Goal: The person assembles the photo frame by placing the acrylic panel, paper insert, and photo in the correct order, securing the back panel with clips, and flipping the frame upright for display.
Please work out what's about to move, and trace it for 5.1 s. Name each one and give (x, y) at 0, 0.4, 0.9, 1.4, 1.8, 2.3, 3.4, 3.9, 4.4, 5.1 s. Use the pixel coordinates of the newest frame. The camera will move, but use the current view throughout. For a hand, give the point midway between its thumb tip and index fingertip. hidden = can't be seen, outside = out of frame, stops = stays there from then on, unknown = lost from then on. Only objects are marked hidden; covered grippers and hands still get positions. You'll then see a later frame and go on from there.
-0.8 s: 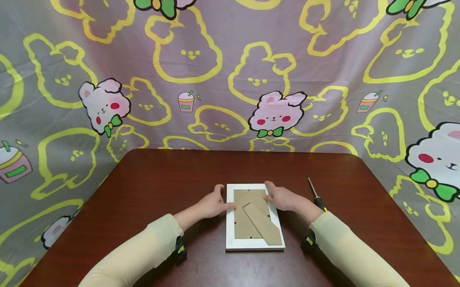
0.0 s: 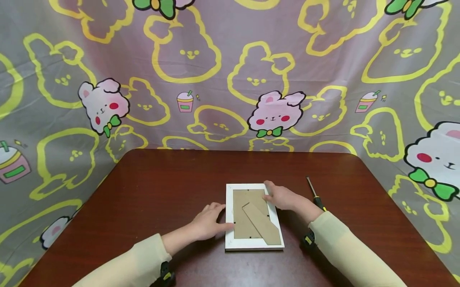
cream rectangular photo frame: (254, 216) (253, 216) (251, 213) (253, 211) (250, 210) (247, 207) (247, 209) (249, 210) (250, 211) (247, 203)
left hand: (230, 216) (232, 216) (233, 211) (232, 211) (232, 211) (231, 204) (238, 201) (242, 202) (243, 205) (227, 200)
right hand: (264, 190) (264, 189) (265, 188) (265, 188) (265, 188) (262, 180) (243, 187) (248, 192) (253, 192) (261, 185)

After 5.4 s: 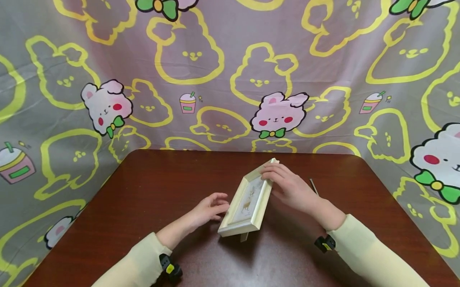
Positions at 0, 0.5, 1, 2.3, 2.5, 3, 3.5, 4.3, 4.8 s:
cream rectangular photo frame: (249, 199) (249, 199) (249, 202) (250, 208) (251, 210) (252, 205) (252, 207) (252, 210) (252, 211)
left hand: (228, 202) (234, 210) (231, 212) stops

